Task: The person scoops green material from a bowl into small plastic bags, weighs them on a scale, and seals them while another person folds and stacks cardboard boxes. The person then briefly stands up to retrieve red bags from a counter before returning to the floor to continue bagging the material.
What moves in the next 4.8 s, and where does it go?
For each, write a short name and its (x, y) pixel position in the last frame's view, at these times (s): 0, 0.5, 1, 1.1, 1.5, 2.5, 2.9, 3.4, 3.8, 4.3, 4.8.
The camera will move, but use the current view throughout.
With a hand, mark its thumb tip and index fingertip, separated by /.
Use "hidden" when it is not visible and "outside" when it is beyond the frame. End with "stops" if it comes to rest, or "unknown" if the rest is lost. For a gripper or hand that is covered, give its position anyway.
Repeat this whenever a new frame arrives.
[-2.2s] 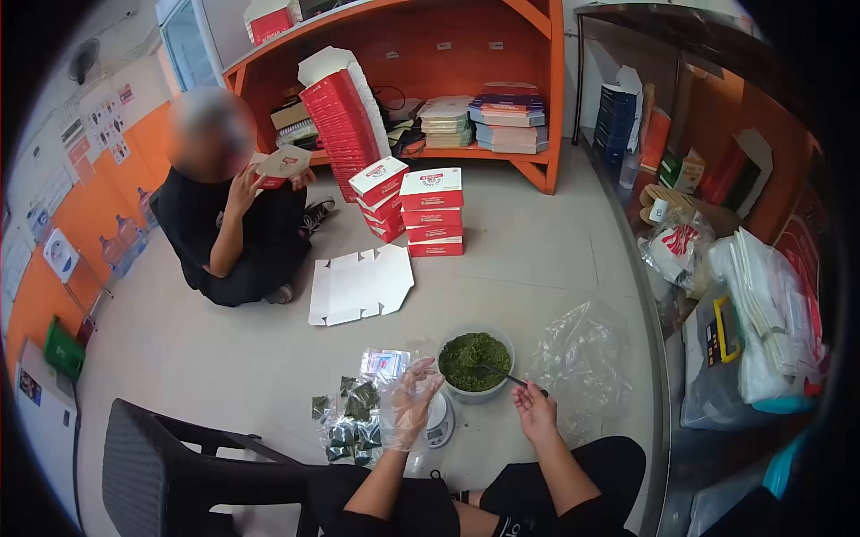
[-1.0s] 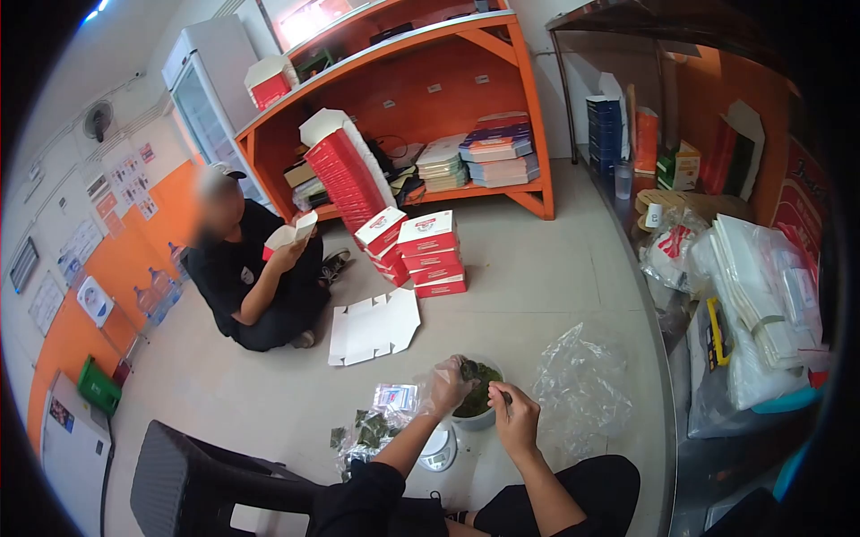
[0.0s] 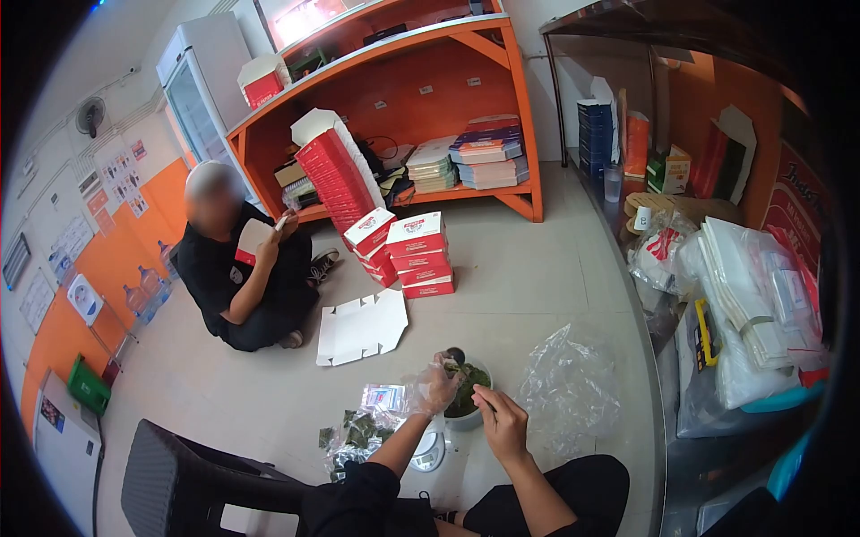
black long-handled spoon: (470, 380) (462, 384) (474, 393) (471, 394) (472, 402) (473, 411) stops
small clear zip bag: (447, 373) (442, 375) (431, 374) (430, 374) (434, 372) (451, 375) (449, 376) (442, 375) (457, 374) (448, 374) (446, 369)
left hand: (461, 374)/(448, 359) (466, 368)/(447, 354) (448, 370)/(432, 357) (449, 374)/(432, 359) (455, 374)/(433, 357) (445, 389)/(429, 350) (436, 387)/(435, 372) (433, 376)/(425, 355) (451, 393)/(454, 354) (437, 380)/(413, 348) (441, 379)/(434, 374)
right hand: (480, 397)/(480, 387) (471, 406)/(471, 395) (482, 397)/(483, 394) (478, 399)/(479, 395) (474, 410)/(479, 407) (467, 369)/(472, 368) (469, 371)/(470, 369) (467, 366)/(468, 364) (470, 369)/(470, 366) (470, 366)/(470, 364) (467, 362)/(471, 358)

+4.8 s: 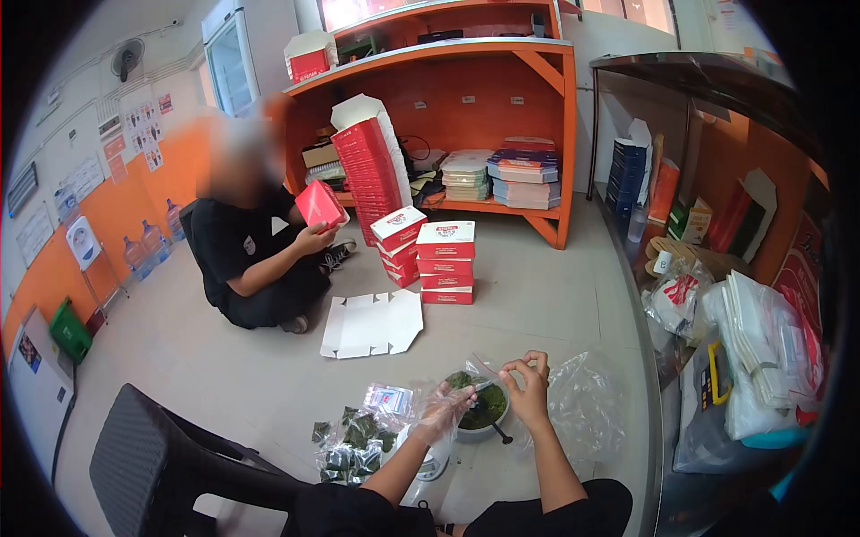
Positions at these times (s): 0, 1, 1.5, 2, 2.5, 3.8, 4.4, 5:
small clear zip bag: (474, 379) (408, 393) (396, 410) (399, 411) (399, 415) (402, 421) (404, 424) (390, 420)
left hand: (467, 388)/(457, 383) (397, 406)/(400, 388) (389, 401)/(392, 394) (389, 399)/(389, 395) (392, 402)/(393, 398) (401, 410)/(403, 408) (403, 407)/(405, 408) (380, 405)/(382, 406)
right hand: (501, 374)/(504, 371) (443, 388)/(445, 390) (418, 397)/(421, 395) (422, 402)/(424, 400) (421, 406)/(423, 404) (413, 410)/(414, 408) (416, 413)/(419, 410) (407, 407)/(410, 406)

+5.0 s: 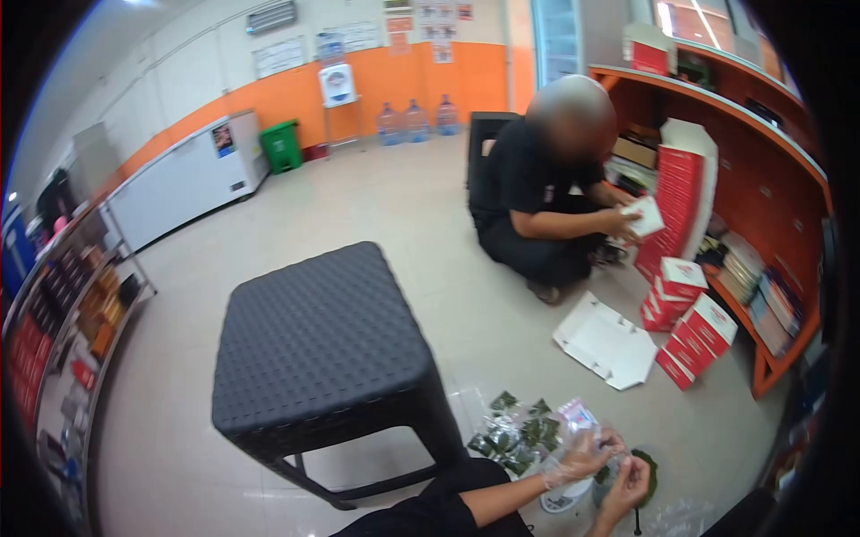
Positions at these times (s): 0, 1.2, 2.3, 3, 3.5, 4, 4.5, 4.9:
small clear zip bag: (613, 463) (591, 476) (563, 449) hidden hidden hidden hidden hidden
small clear zip bag: hidden hidden (599, 434) (584, 433) (596, 480) (610, 476) (607, 477) (612, 470)
left hand: (620, 447)/(617, 447) (584, 391)/(582, 392) (570, 371)/(565, 367) (598, 425)/(601, 398) (608, 467)/(608, 463) (626, 466)/(625, 468) (612, 464)/(610, 457) (619, 453)/(616, 447)
right hand: (629, 461)/(629, 460) (597, 492)/(596, 494) (602, 438)/(607, 437) (603, 435)/(605, 430) (613, 482)/(612, 482) (619, 473)/(620, 477) stops

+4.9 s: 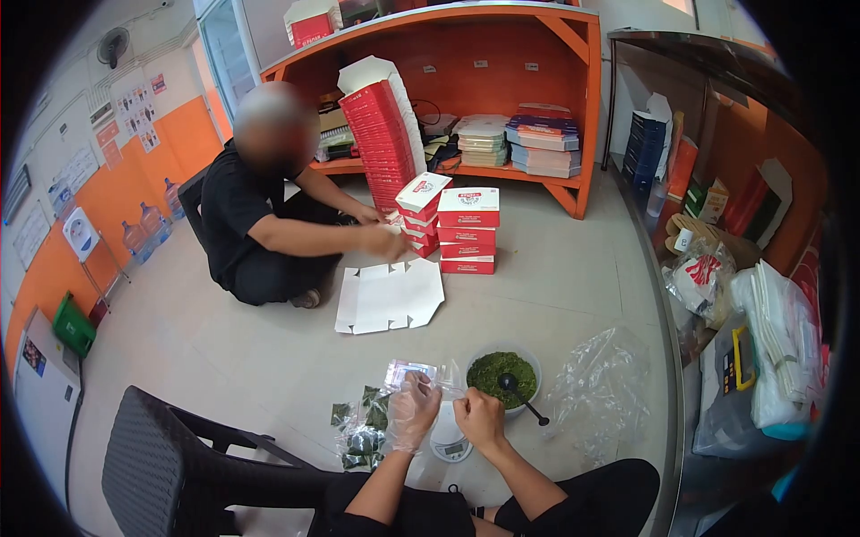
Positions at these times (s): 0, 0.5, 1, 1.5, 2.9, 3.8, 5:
small clear zip bag: (447, 405) (445, 407) (416, 394) (449, 408) (467, 430) (446, 411) (438, 404)
left hand: (438, 389)/(430, 387) (442, 391)/(433, 386) (430, 388)/(422, 385) (449, 400)/(450, 392) (480, 445)/(473, 405) (441, 385)/(448, 378) (446, 388)/(433, 380)
right hand: (461, 400)/(469, 406) (456, 396)/(464, 394) (468, 383)/(468, 386) (452, 404)/(457, 391) (482, 421)/(492, 418) (535, 391)/(536, 386) (543, 397)/(531, 399)

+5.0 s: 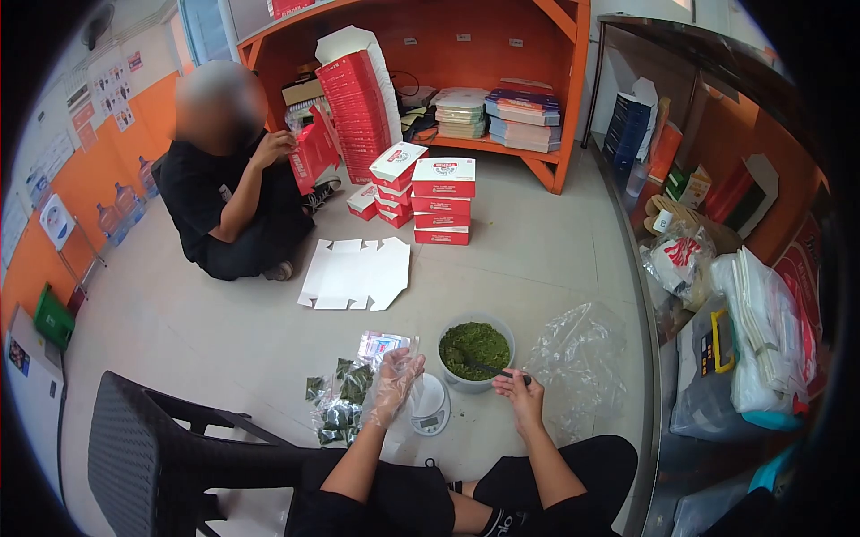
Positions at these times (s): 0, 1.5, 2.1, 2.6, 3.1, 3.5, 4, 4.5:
black long-handled spoon: (500, 372) (515, 348) (509, 350) (506, 369) stops
small clear zip bag: (411, 376) (478, 336) (475, 334) (467, 334) (485, 340) stops
left hand: (419, 359)/(406, 351) (503, 336)/(490, 308) (504, 330)/(488, 315) (484, 329)/(476, 317) (487, 348)/(488, 323) (481, 368)/(468, 321) (465, 339)/(460, 325) (496, 368)/(482, 326)
right hand: (518, 370)/(506, 372) (533, 366)/(533, 357) (523, 379)/(529, 366) (518, 371)/(517, 365) (486, 354)/(492, 351) (500, 346)/(504, 343) (510, 335)/(512, 330) (508, 333)/(509, 328)

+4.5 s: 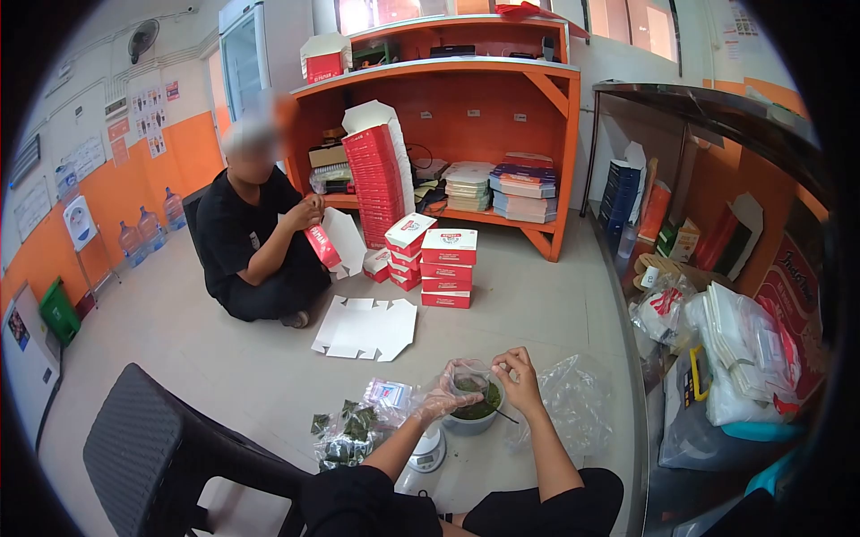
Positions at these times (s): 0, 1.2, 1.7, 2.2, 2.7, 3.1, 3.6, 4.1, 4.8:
small clear zip bag: (472, 380) (440, 418) (418, 436) (418, 436) (418, 436) (418, 436) (423, 430) (446, 421) (452, 423)
left hand: (484, 401)/(473, 368) (361, 394)/(348, 385) (365, 397)/(356, 391) (370, 403)/(361, 396) (368, 400)/(361, 394) (365, 394)/(356, 390) (416, 425)/(414, 405) (434, 410)/(436, 413) (440, 412)/(440, 417)
right hand: (494, 371)/(496, 367) (452, 415)/(453, 415) (447, 453)/(449, 454) (465, 473)/(462, 474) (462, 473)/(460, 474) (443, 459)/(442, 462) (437, 430)/(441, 430) (468, 411)/(469, 412) (468, 409)/(471, 408)

